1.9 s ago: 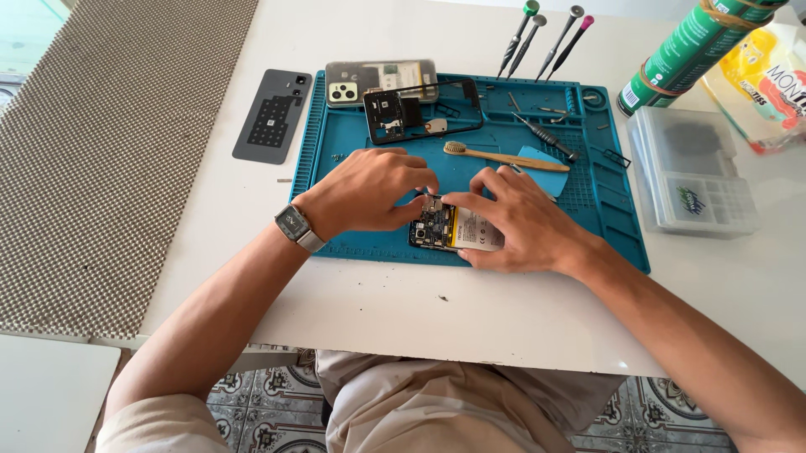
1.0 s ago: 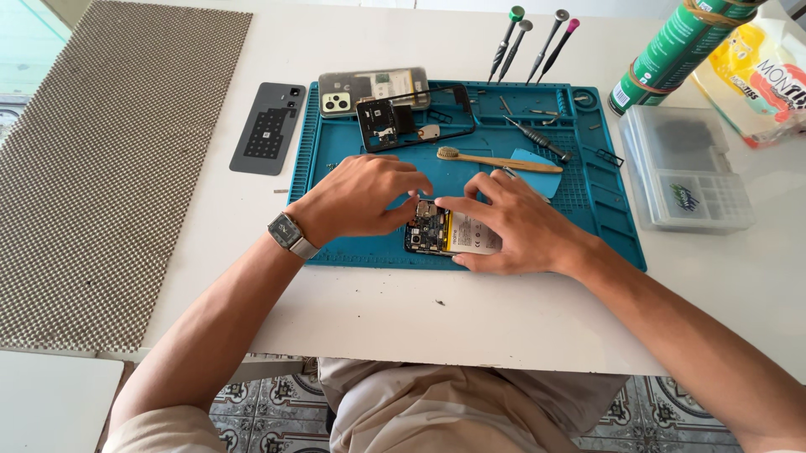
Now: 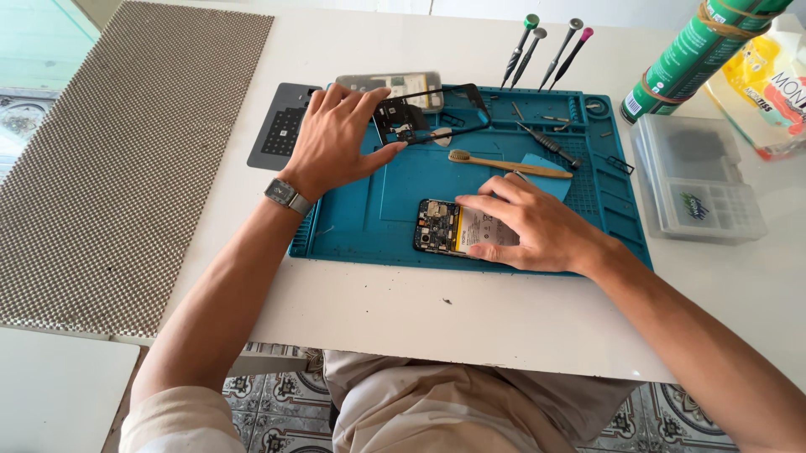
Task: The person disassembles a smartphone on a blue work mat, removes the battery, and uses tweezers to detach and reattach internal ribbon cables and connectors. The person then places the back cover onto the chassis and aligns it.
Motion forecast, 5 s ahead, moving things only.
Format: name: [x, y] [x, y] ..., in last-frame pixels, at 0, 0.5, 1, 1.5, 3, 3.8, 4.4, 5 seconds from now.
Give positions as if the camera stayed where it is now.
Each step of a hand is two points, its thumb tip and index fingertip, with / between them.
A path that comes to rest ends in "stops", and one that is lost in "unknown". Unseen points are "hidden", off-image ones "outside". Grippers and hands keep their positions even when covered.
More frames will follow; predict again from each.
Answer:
black phone midframe: [432, 116] [442, 111] [478, 143] [489, 129] [481, 131] [479, 132] [490, 150] [493, 150]
left hand: [397, 149]/[380, 91] [398, 138]/[382, 101] [422, 148]/[417, 109] [404, 127]/[408, 92] [438, 166]/[445, 158] [440, 169]/[449, 159] [444, 189]/[465, 171] [455, 196]/[473, 177]
right hand: [469, 256]/[460, 204] [473, 237]/[474, 199] [524, 159]/[518, 141] [527, 157]/[533, 149] [523, 173]/[526, 159] [519, 177]/[518, 164] [506, 193]/[505, 184] [507, 191]/[508, 181]

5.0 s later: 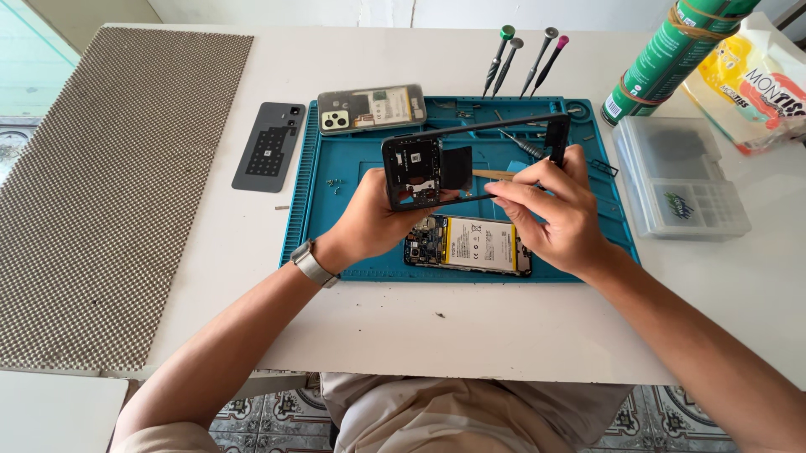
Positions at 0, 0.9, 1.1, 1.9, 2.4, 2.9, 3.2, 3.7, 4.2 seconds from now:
black phone midframe: [475, 161] [472, 165] [476, 170] [492, 190] [487, 187] stops
left hand: [441, 208]/[457, 188] [444, 207]/[455, 186] [450, 214]/[463, 182] [461, 225]/[460, 192] [459, 227]/[457, 207] [460, 225]/[455, 204] [461, 222]/[464, 196] [460, 226]/[459, 195] [459, 225]/[462, 201]
right hand: [493, 200]/[492, 190] [488, 202]/[478, 186] [480, 208]/[471, 188] [483, 197]/[487, 192] [475, 205]/[480, 198] [475, 207]/[479, 198] stops

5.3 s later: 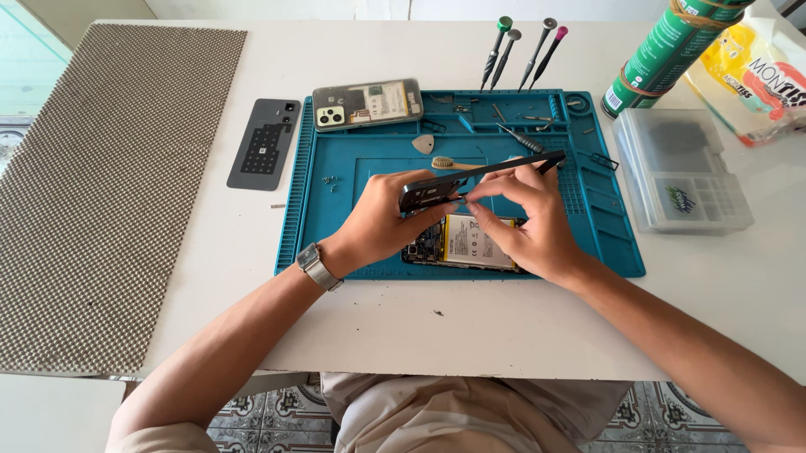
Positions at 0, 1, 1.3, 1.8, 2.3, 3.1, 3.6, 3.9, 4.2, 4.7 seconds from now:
left hand: [453, 212]/[448, 196] [446, 204]/[450, 178] [434, 210]/[452, 171] [441, 204]/[450, 173] [441, 205]/[453, 173] [439, 196]/[442, 167] [440, 194]/[443, 165] [435, 206]/[446, 165] [438, 205]/[446, 165] [452, 209]/[461, 182]
right hand: [474, 215]/[475, 202] [468, 225]/[461, 198] [469, 230]/[466, 197] [466, 230]/[461, 196] [461, 232]/[457, 200] [463, 229]/[455, 197] [471, 221]/[454, 190] [467, 223]/[455, 195] [475, 210]/[458, 193] [479, 212]/[475, 209]

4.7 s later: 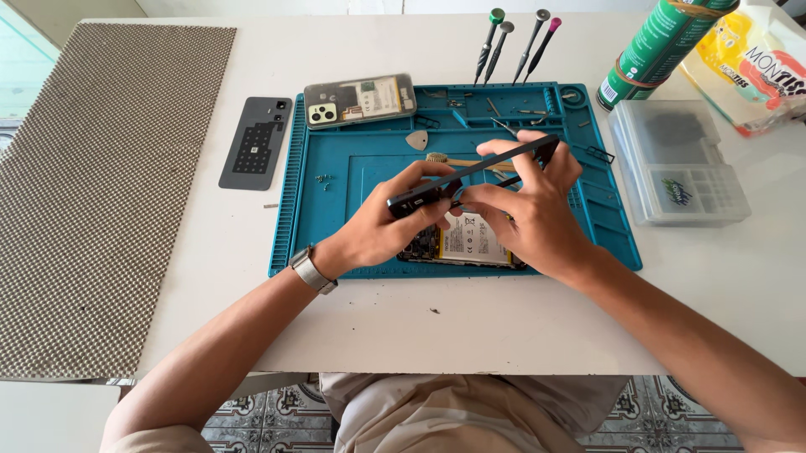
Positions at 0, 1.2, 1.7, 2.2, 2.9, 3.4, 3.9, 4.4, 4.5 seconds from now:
left hand: [445, 206]/[455, 178] [433, 186]/[444, 175] [434, 192]/[455, 170] [435, 193]/[454, 175] [433, 195]/[454, 180] [435, 202]/[456, 178] [436, 200]/[459, 176] [441, 214]/[464, 177] [445, 214]/[465, 175]
right hand: [473, 208]/[469, 205] [470, 213]/[460, 212] [454, 224]/[447, 220] [460, 215]/[445, 208] [460, 209]/[450, 205] [452, 208]/[450, 203] [452, 208]/[452, 203] [463, 201]/[457, 207] [467, 201]/[461, 205]

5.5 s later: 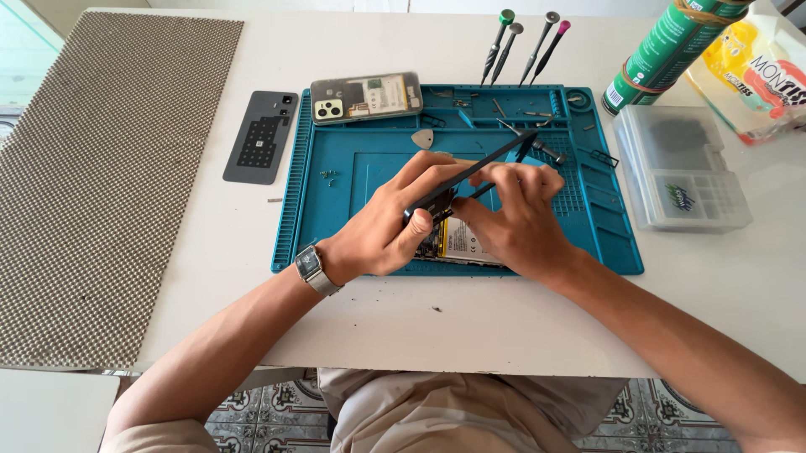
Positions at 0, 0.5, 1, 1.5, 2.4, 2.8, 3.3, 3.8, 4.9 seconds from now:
black phone midframe: [472, 180] [468, 176] [469, 186] [477, 190] [473, 183] [469, 183] [470, 169] [462, 177] [463, 210]
left hand: [430, 213]/[470, 167] [429, 218]/[466, 165] [428, 221]/[470, 172] [443, 284]/[457, 199] [445, 272]/[453, 175] [445, 261]/[450, 209] [422, 180]/[445, 194] [410, 156]/[421, 186] [403, 232]/[422, 168]
right hand: [464, 208]/[455, 208] [463, 218]/[469, 198] [480, 194]/[485, 162] [492, 190]/[502, 164] [489, 195]/[501, 149] [478, 210]/[497, 143] [475, 209]/[463, 194] [472, 224]/[459, 193] [475, 248]/[466, 208]

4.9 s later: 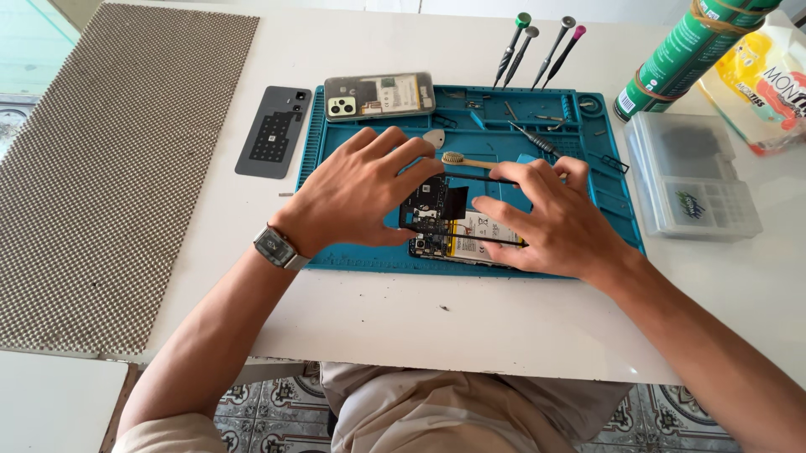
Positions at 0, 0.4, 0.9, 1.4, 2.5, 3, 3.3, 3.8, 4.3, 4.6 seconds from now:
black phone midframe: [474, 209] [473, 228] [473, 232] stops
left hand: [413, 229]/[435, 165] [418, 247]/[435, 181] [416, 255]/[423, 197] [415, 263]/[428, 202] [413, 265]/[436, 198] [428, 257]/[432, 209] [433, 214]/[428, 206] [429, 206]/[427, 199] stops
right hand: [483, 247]/[477, 207] [487, 272]/[479, 223] [491, 277]/[476, 225] [486, 280]/[474, 226] [495, 274]/[479, 223] [468, 280]/[469, 253] [465, 274]/[468, 249] [454, 277]/[454, 250] [455, 278]/[459, 251] [454, 281]/[460, 253]

